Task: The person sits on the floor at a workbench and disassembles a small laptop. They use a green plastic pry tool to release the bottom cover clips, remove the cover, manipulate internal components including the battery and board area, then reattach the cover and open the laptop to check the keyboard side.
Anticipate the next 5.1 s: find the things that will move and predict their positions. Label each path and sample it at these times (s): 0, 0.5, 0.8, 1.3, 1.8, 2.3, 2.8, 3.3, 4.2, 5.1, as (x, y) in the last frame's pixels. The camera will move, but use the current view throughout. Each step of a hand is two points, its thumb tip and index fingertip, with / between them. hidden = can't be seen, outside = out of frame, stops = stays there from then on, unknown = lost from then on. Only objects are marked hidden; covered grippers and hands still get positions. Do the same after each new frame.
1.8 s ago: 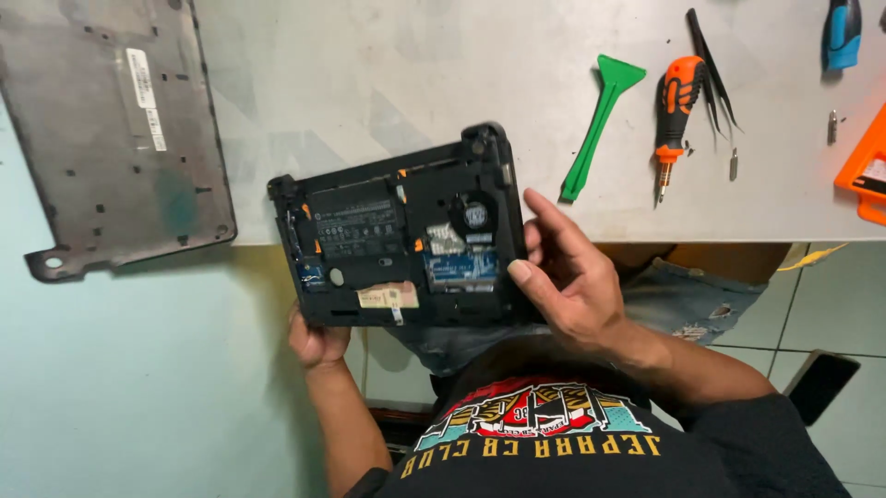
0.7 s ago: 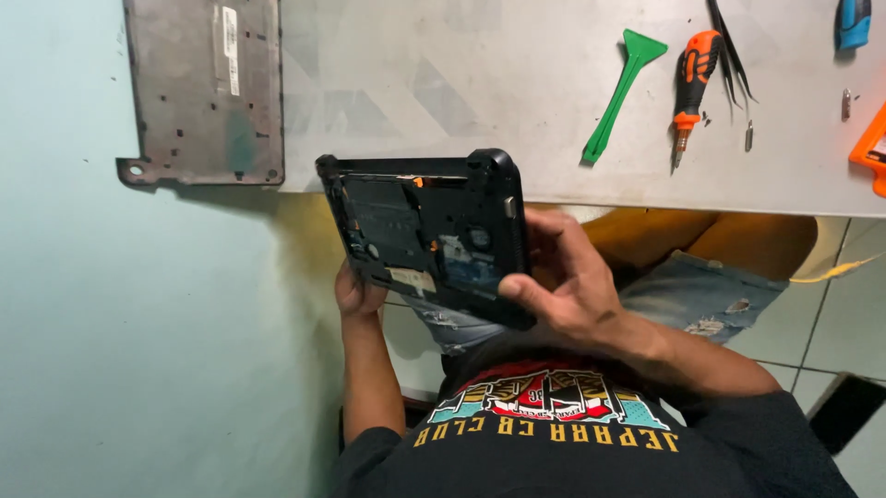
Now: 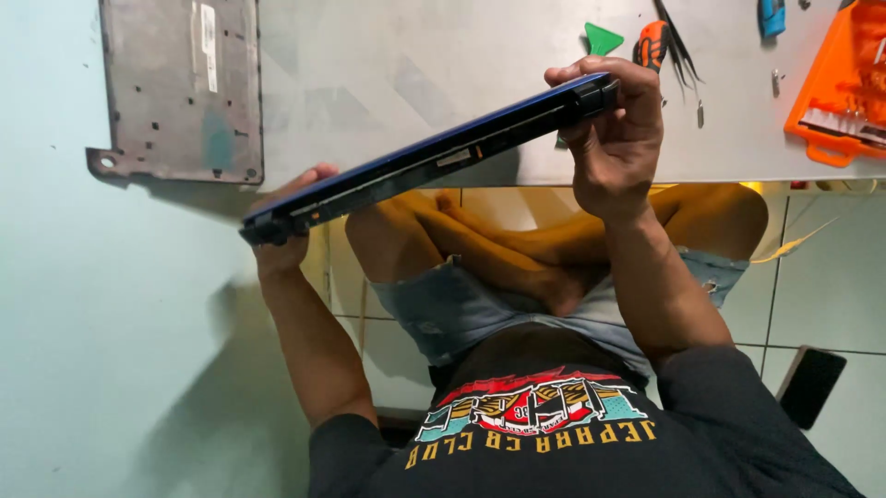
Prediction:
small black laptop with blue lid: (432, 158) (423, 130) (428, 110) (418, 103) (424, 96) (430, 95) (434, 80) (431, 73) (420, 76) (422, 65)
left hand: (304, 219)/(312, 181) (299, 172)/(320, 136) (238, 158)/(219, 137) (557, 101)/(527, 41) (560, 93)/(533, 44) (550, 91)/(543, 58) (551, 66)/(548, 33) (543, 61)/(548, 42) (508, 90)/(485, 31) outside
right hand: (573, 123)/(592, 75) (558, 110)/(581, 66) (559, 102)/(583, 57) (561, 98)/(603, 69) (575, 97)/(606, 75) (568, 106)/(598, 77) (553, 91)/(598, 60) (549, 84)/(586, 66) (539, 81)/(584, 41) (490, 140)/(496, 81)

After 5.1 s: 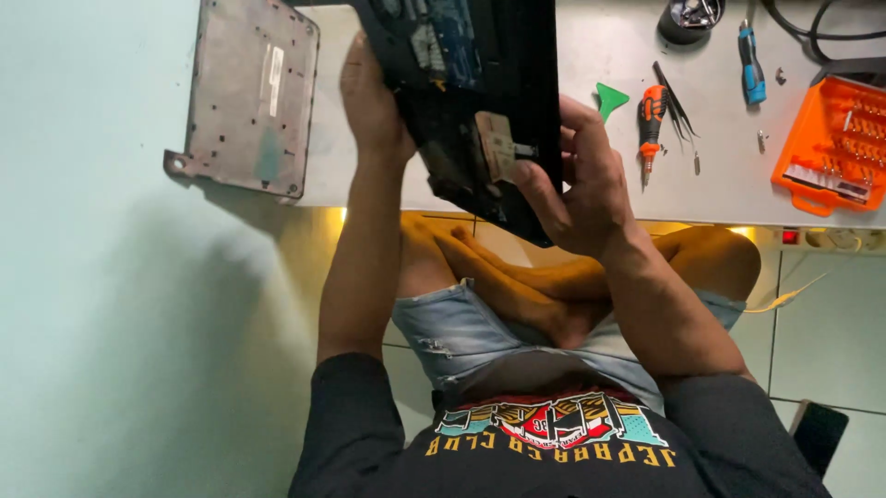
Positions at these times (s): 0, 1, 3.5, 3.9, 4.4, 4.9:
small black laptop with blue lid: (473, 97) (407, 181) (443, 173) (440, 176) (446, 173) (440, 169)
left hand: (364, 35)/(392, 33) (374, 178)/(365, 140) (406, 244)/(382, 228) (418, 244)/(398, 223) (473, 245)/(453, 224) (507, 243)/(491, 224)
right hand: (530, 159)/(538, 112) (407, 216)/(392, 153) unknown

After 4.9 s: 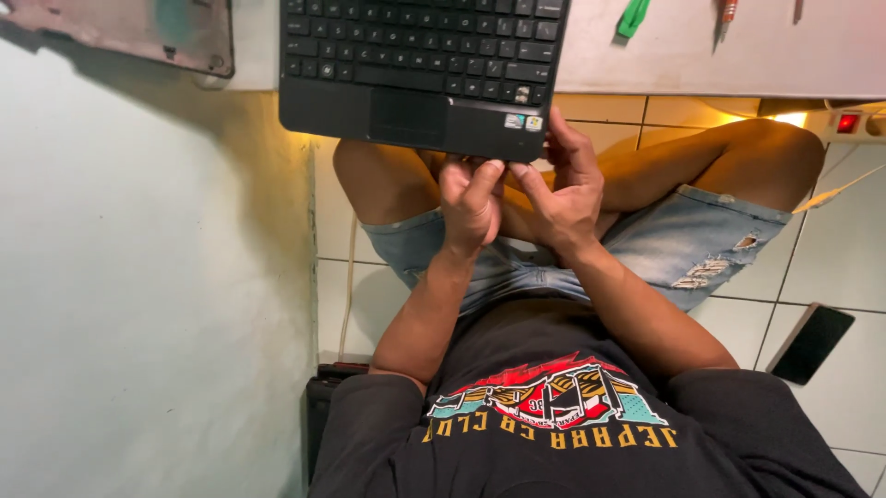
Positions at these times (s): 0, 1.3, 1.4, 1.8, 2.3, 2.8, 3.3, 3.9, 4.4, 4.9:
small black laptop with blue lid: (422, 53) (415, 60) (420, 59) (411, 68) (431, 103) (444, 104) (429, 97) (425, 86) (431, 103) (438, 108)
left hand: (511, 153)/(491, 129) (475, 173)/(473, 156) (474, 180)/(472, 159) (452, 199)/(452, 176) (422, 244)/(432, 223) (431, 248)/(446, 230) (432, 236)/(440, 245) (447, 226)/(459, 206) (470, 249)/(475, 235) (475, 240)/(481, 239)
right hand: (516, 164)/(558, 113) (528, 106)/(532, 92) (532, 97)/(536, 79) (519, 118)/(551, 64) (528, 173)/(576, 88) (573, 136)/(577, 99) (585, 116)/(582, 100) (595, 107)/(600, 96) (592, 100)/(601, 104) (593, 96)/(605, 103)

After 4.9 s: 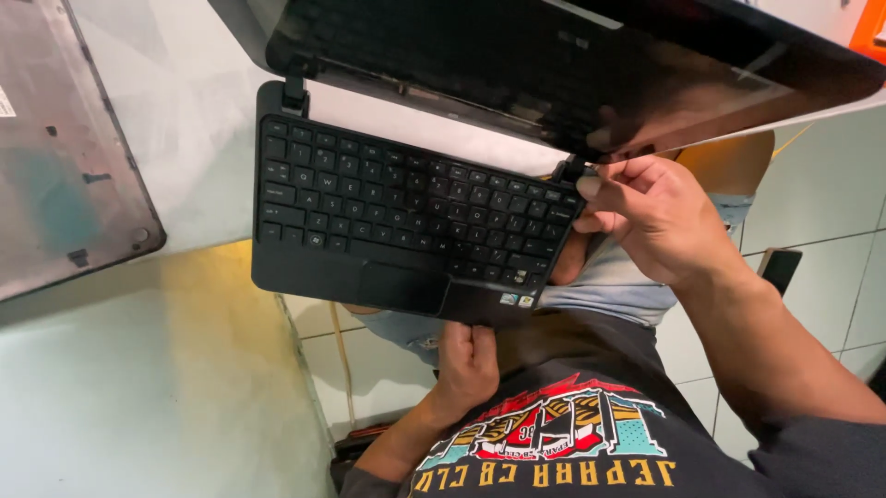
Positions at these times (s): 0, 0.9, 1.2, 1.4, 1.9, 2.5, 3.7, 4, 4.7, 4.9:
small black laptop with blue lid: (413, 208) (433, 204) (426, 211) (407, 265) (409, 261) (400, 261) (446, 139) (475, 111) (440, 113) (437, 115)
left hand: (482, 324)/(486, 318) (498, 329)/(500, 325) (502, 324)/(505, 317) (446, 331)/(424, 289) (355, 328)/(353, 299) (325, 316)/(251, 293) (375, 277)/(343, 268) (433, 261)/(399, 244) (457, 249)/(425, 227) (460, 246)/(431, 221)
right hand: (582, 185)/(594, 191) (431, 341)/(413, 318) (440, 354)/(414, 331) (442, 377)/(418, 344) (454, 370)/(431, 348) (444, 384)/(425, 353) (582, 28)/(596, 54) outside/(659, 17) (457, 249)/(428, 226) (460, 243)/(441, 216)

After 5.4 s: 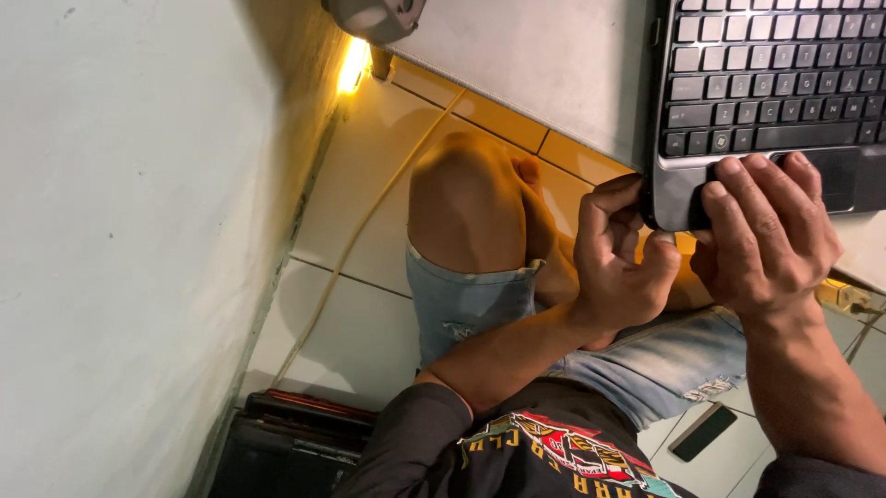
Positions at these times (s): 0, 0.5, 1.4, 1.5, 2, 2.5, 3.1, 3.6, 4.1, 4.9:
small black laptop with blue lid: (789, 86) (877, 95) outside outside outside outside outside outside outside outside
left hand: (660, 237)/(641, 192) (707, 240)/(667, 190) outside outside unknown
right hand: (696, 241)/(708, 191) (796, 204)/(812, 172) outside outside outside outside outside outside outside outside

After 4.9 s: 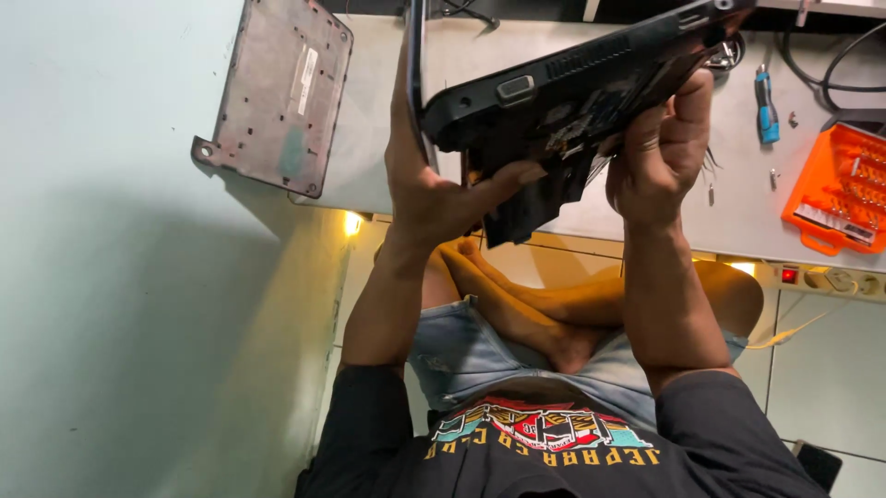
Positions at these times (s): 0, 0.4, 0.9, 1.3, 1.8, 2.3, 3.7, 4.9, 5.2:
small black laptop with blue lid: (568, 118) (541, 147) (549, 130) (590, 171) (599, 230) (583, 242) (504, 154) (512, 179) (515, 180)
left hand: (534, 169)/(417, 55) (517, 191)/(490, 141) (501, 190)/(489, 168) (521, 224)/(545, 143) (547, 268)/(586, 210) (527, 274)/(565, 217) (445, 103)/(426, 90) (461, 157)/(459, 157) (452, 154)/(451, 149)
right hand: (649, 105)/(652, 94) (627, 135)/(626, 94) (618, 144)/(647, 79) (621, 186)/(647, 145) (610, 237)/(630, 199) (622, 248)/(629, 206) (549, 173)/(564, 136) (562, 174)/(569, 166) (562, 179)/(570, 161)

